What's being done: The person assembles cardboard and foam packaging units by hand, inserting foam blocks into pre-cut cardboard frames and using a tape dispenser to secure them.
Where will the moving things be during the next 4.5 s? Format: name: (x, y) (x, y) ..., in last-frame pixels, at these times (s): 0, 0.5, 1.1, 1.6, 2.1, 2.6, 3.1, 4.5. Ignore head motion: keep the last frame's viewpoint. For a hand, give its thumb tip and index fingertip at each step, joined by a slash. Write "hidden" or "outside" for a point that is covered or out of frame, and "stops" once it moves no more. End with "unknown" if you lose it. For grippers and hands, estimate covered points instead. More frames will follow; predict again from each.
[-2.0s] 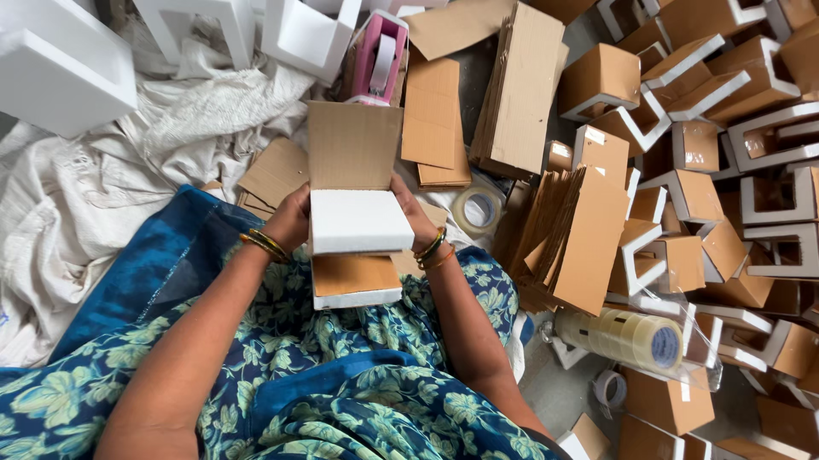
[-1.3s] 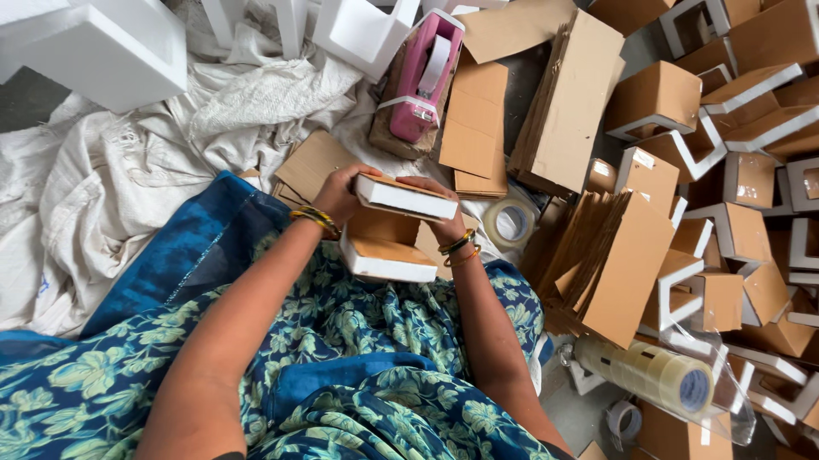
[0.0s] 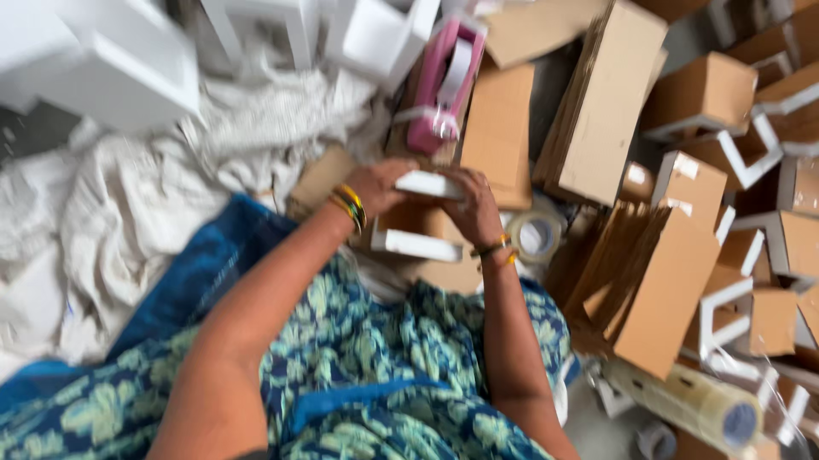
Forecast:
cardboard-covered U-shaped foam unit: (420, 215) (422, 213) (426, 214) (421, 218) (423, 217) (421, 221) (388, 201) (400, 199)
left hand: (407, 196)/(418, 163) (443, 102)/(415, 123) (412, 199)/(393, 158) (409, 196)/(385, 148) (439, 140)/(431, 141) (413, 175)/(412, 171) (402, 157)/(403, 110) (416, 186)/(410, 158)
right hand: (442, 200)/(440, 171) (435, 196)/(439, 170) (438, 198)/(443, 172) (438, 203)/(441, 177) (441, 203)/(444, 176) (437, 204)/(438, 180) (415, 180)/(405, 153) (417, 206)/(415, 197)

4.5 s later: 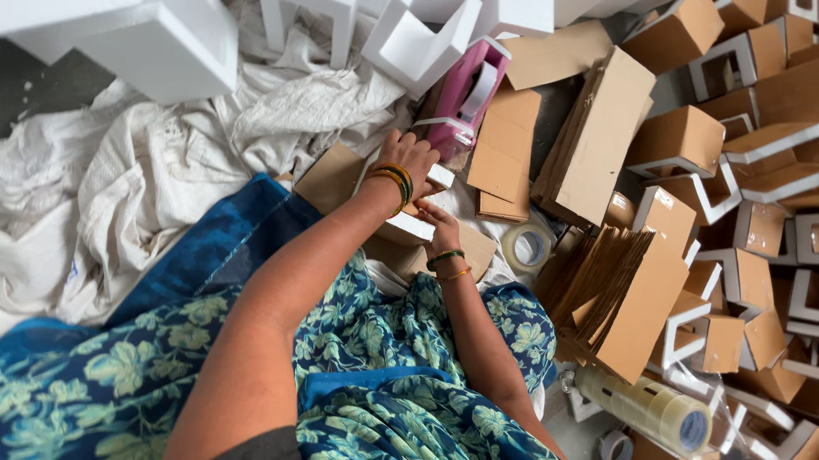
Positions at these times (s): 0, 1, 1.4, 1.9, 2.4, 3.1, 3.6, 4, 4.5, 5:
cardboard-covered U-shaped foam unit: (409, 204) (413, 211) (410, 211) (416, 198) (435, 214) (440, 211) (442, 207) (435, 210) (435, 212) (435, 217)
left hand: (431, 194)/(429, 166) (419, 182)/(428, 170) (416, 180)/(426, 171) (404, 190)/(411, 166) (436, 196)/(439, 152) (428, 186)/(438, 165) (453, 188)/(441, 170) (438, 194)/(434, 171) (440, 192)/(436, 170) (437, 201)/(434, 181)
right hand: (423, 214)/(421, 205) (438, 204)/(437, 193) (425, 201)/(431, 187) (440, 203)/(440, 193) (453, 203)/(451, 176) (479, 136)/(477, 134) (442, 208)/(436, 209) (426, 205)/(421, 203) (403, 231)/(408, 220) (410, 241)/(410, 224)

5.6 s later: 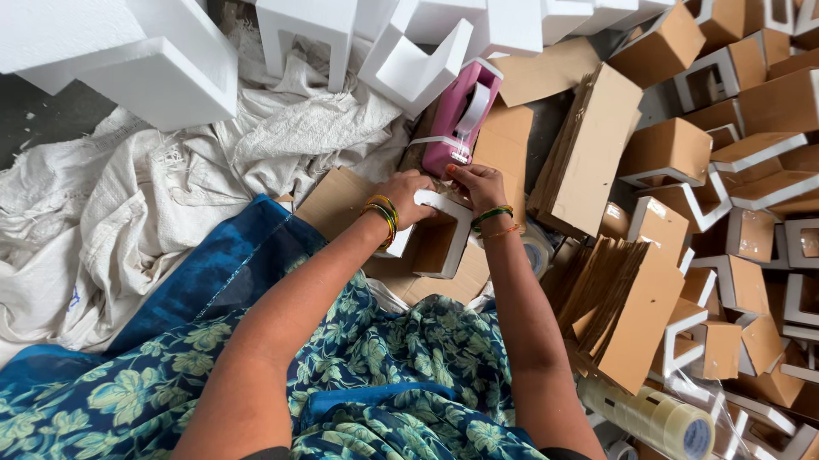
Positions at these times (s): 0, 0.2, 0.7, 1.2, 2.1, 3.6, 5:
cardboard-covered U-shaped foam unit: (433, 234) (431, 231) (423, 259) (418, 272) (401, 225) (413, 217) outside
left hand: (433, 214)/(430, 192) (434, 212)/(431, 190) (413, 260)/(415, 232) (400, 272)/(407, 247) (367, 244)/(353, 233) (355, 236)/(362, 195) (345, 226)/(345, 212)
right hand: (454, 166)/(451, 173) (442, 183)/(440, 182) (442, 217)/(442, 196) (452, 211)/(449, 206) (465, 286)/(483, 244) (468, 238)/(478, 205) (796, 365)/(808, 352)

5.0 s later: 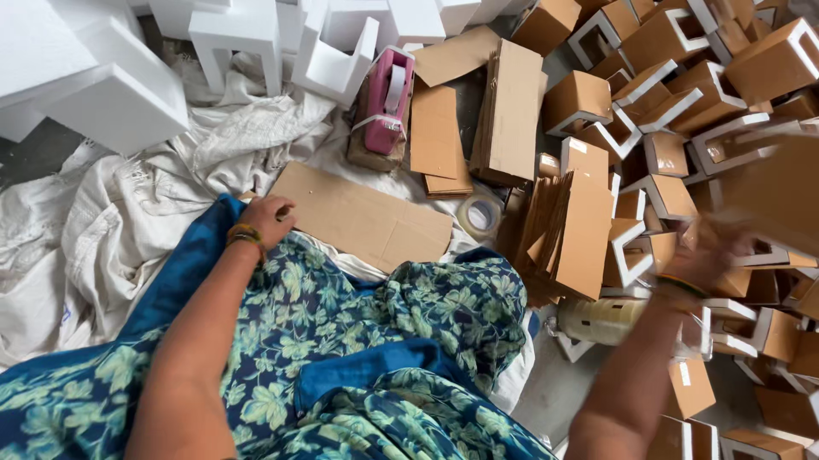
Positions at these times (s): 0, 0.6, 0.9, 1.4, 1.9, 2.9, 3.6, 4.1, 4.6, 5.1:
cardboard-covered U-shaped foam unit: (774, 198) (711, 70) stops
strip of clear tape: hidden hidden hidden hidden (373, 227) (339, 225) (381, 240) (380, 263) (368, 223) (373, 231)
left hand: (296, 220)/(294, 209) (292, 219)/(289, 209) (296, 214)/(290, 205) (294, 214)/(291, 208) (370, 195)/(374, 203) (338, 208)/(344, 217) (373, 247)/(373, 247) (366, 277)/(365, 276) (364, 210)/(362, 216) (367, 219)/(363, 219)
right hand: (686, 226)/(695, 217) (409, 132)/(408, 130) (391, 105)/(391, 109) (392, 240)/(400, 244) (357, 378)/(368, 369) (365, 249)/(359, 246) (441, 204)/(439, 200) (393, 158)/(391, 161) (368, 244)/(365, 240) (419, 237)/(425, 226)

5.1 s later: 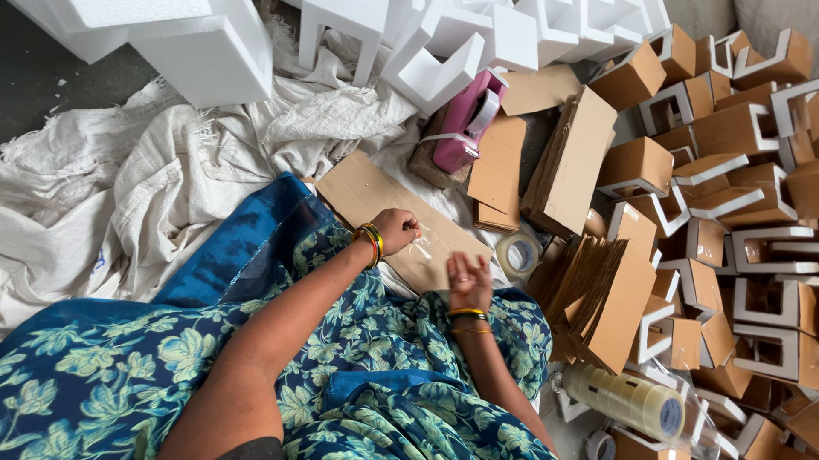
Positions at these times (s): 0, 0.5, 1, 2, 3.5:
strip of clear tape: (422, 245) (421, 257) (419, 253) (403, 247) hidden
left hand: (420, 233)/(415, 231) (416, 246)/(415, 243) (412, 242)/(411, 240) (401, 215)/(399, 232) (466, 266)/(483, 246)
right hand: (466, 263)/(472, 252) (459, 157)/(453, 157) (465, 157)/(462, 160) (410, 261)/(409, 247) (457, 255)/(432, 229)

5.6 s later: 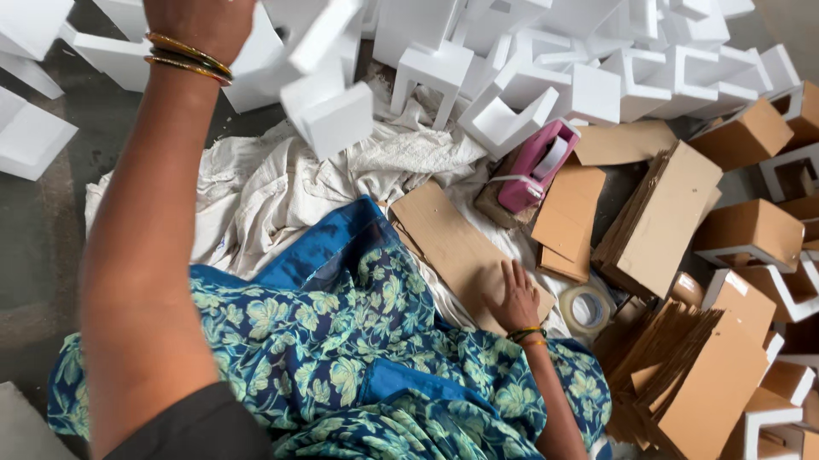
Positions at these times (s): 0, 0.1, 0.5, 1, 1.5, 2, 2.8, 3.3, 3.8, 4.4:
white U-shaped foam block: hidden (360, 68) (505, 269) (492, 260) (485, 254) (469, 241) (502, 249) (486, 248) (488, 254) (472, 261)
long tan cardboard sheet: (467, 256) (467, 256) (467, 256) (452, 247) (459, 262) (484, 277) (494, 273) (508, 271) (508, 271) hidden
small orange-brown cardboard strip: (569, 211) (569, 211) (569, 211) (569, 211) (569, 211) (569, 211) (569, 211) (571, 197) (567, 208) (500, 253)
right hand: (483, 300)/(504, 262) (484, 285)/(510, 256) (480, 303)/(554, 277) (504, 292)/(536, 266) (493, 284)/(526, 262) (526, 287)/(543, 285) (536, 271)/(529, 266) (545, 225)/(583, 218) (576, 253)/(590, 236) (496, 276)/(496, 253)

